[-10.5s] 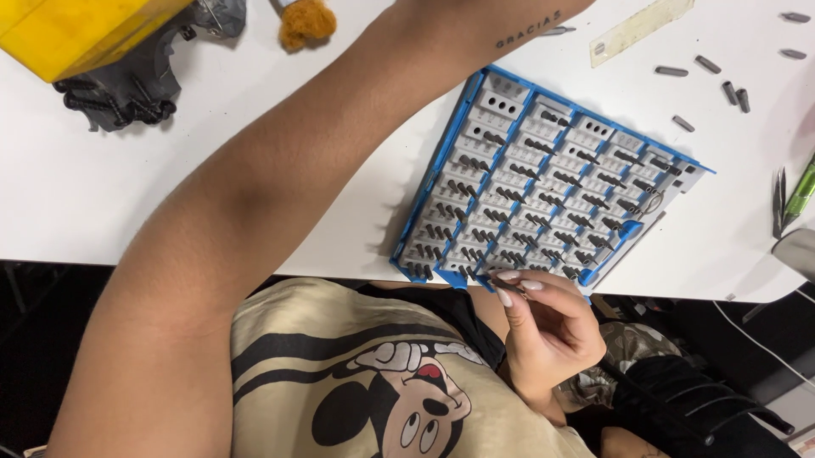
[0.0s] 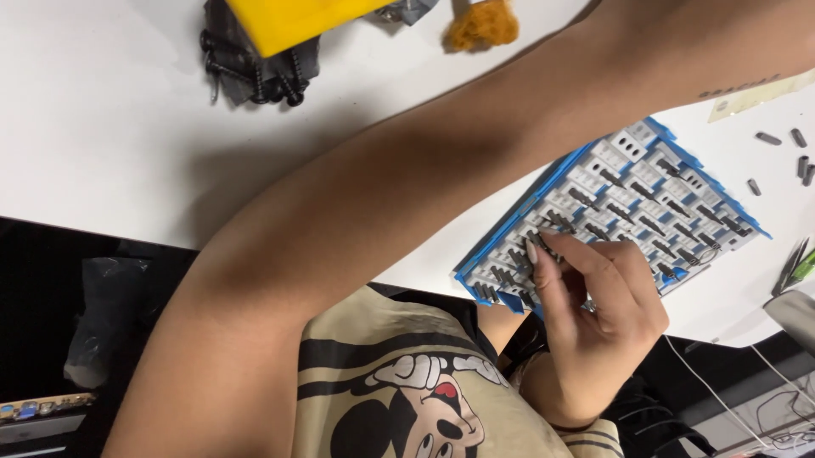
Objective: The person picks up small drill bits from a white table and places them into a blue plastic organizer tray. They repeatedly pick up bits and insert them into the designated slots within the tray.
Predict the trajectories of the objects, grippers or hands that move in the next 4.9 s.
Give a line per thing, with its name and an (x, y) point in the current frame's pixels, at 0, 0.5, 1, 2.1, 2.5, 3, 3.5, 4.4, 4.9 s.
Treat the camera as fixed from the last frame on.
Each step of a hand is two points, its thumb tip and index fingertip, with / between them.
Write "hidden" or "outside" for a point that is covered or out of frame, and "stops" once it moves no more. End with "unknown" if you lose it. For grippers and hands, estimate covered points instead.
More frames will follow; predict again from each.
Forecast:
small gray screwdriver bit: (540, 240) (535, 246) (531, 242) (528, 236) (530, 239) (533, 243) (614, 287) (601, 288) (670, 218)
right hand: (534, 247)/(549, 239) (542, 249)/(550, 251) (549, 250)/(548, 248) (563, 256)/(545, 243) (573, 275)/(558, 256) (560, 256)/(546, 247) (620, 292)/(620, 292) (607, 288)/(600, 278) (567, 274)/(604, 285)

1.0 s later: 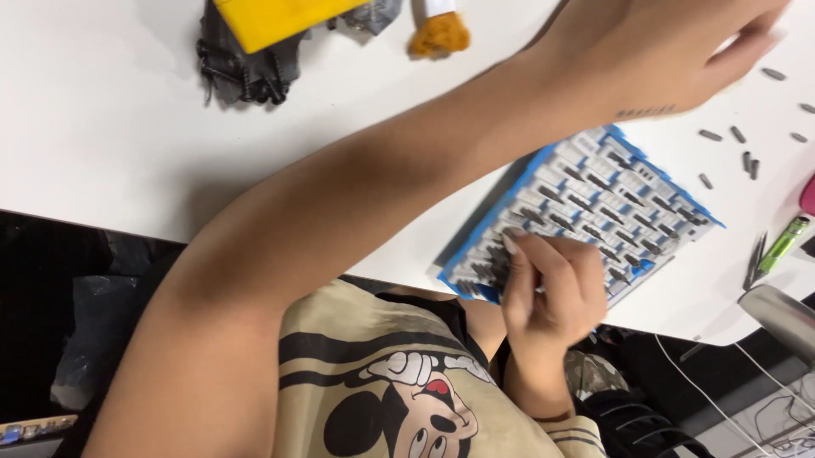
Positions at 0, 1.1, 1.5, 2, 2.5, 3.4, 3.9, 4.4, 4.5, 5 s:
small gray screwdriver bit: (506, 234) (503, 229) (505, 230) (507, 233) (583, 271) (569, 271) (618, 196) (617, 210) (618, 211) (617, 217)
short dark screwdriver bit: hidden hidden hidden hidden hidden hidden (537, 256) (515, 236) (512, 236) hidden
right hand: (523, 240)/(522, 239) (537, 247)/(519, 235) (546, 262)/(530, 244) (532, 244)/(518, 235) (588, 275)/(589, 275) (577, 274)/(571, 266) (540, 261)/(573, 269) (507, 244)/(525, 253) (506, 245)/(524, 253) (509, 241)/(515, 234)

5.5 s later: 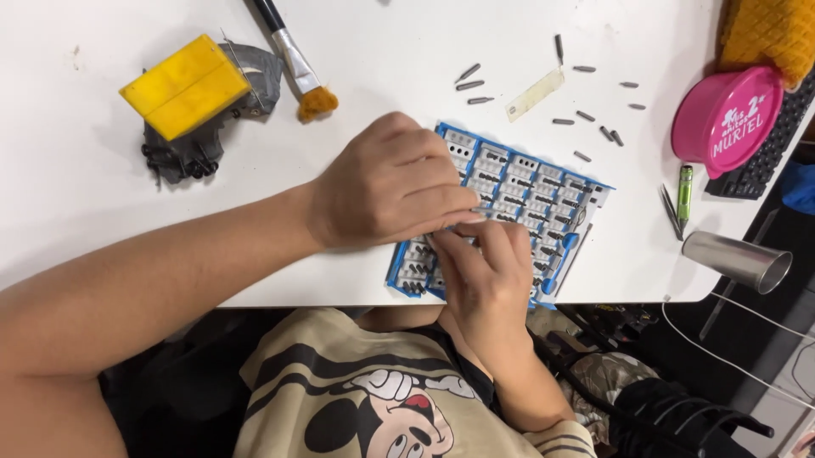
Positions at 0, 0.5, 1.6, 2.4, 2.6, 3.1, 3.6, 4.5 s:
small gray screwdriver bit: (483, 211) (489, 232) (495, 244) (481, 238) (500, 258) (457, 279) (451, 268) (475, 263)
left hand: (484, 205)/(469, 195) (480, 215)/(477, 213) (463, 230)/(478, 230) (485, 242)/(464, 222) (480, 180)/(454, 172) (458, 122)/(435, 141) (459, 178)/(442, 182) (434, 212)/(404, 234)
right hand: (437, 235)/(440, 226) (450, 225)/(456, 247) (450, 259)/(453, 245) (491, 240)/(493, 236) (504, 259)/(509, 256) (465, 286)/(472, 285) (456, 276)/(465, 275) (478, 268)/(486, 270)

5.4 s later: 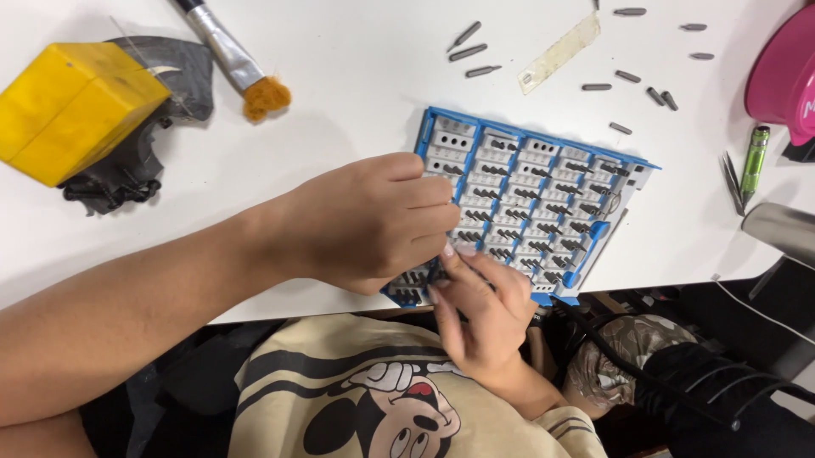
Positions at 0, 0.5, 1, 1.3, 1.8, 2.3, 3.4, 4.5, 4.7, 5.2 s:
small gray screwdriver bit: (439, 274) (481, 283) (522, 292) (504, 302) (449, 293) hidden hidden hidden hidden hidden
left hand: (420, 222)/(393, 246) (430, 217)/(393, 242) (463, 242)/(408, 233) (461, 231)/(417, 227) (454, 225)/(410, 231) (466, 167)/(439, 172) outside outside outside outside
right hand: (439, 285)/(442, 279) (459, 322)/(468, 322) (540, 300)/(543, 301) (508, 316)/(515, 314) (450, 306)/(452, 302) (445, 293)/(450, 304) (627, 108)/(636, 90) outside (604, 3)/outside (631, 13)/(654, 2)

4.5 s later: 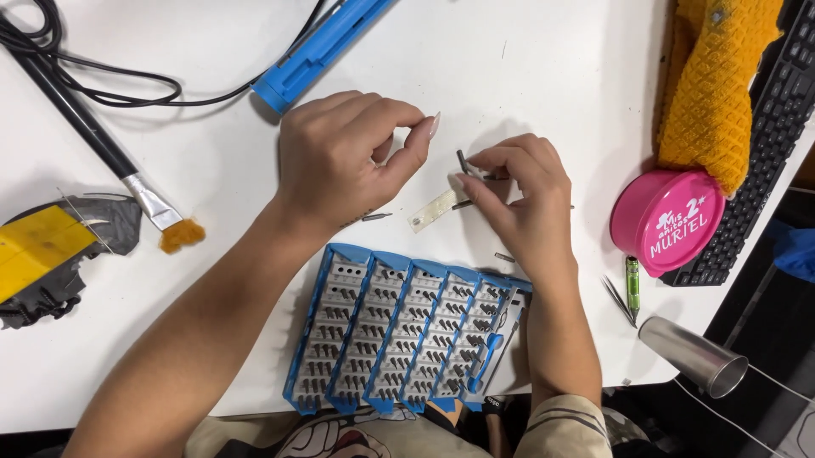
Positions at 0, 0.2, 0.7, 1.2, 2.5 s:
long dark screwdriver bit: (462, 162) (459, 170) (464, 186) (469, 192) (462, 201)
left hand: (430, 114)/(410, 134) (432, 123)/(418, 140) (459, 192)/(462, 179) (457, 199)/(463, 184) (459, 198)/(464, 191)
right hand: (457, 177)/(474, 167) (465, 178)/(472, 176) (470, 198)/(481, 195) (478, 200)/(497, 195) (458, 214)/(462, 201)

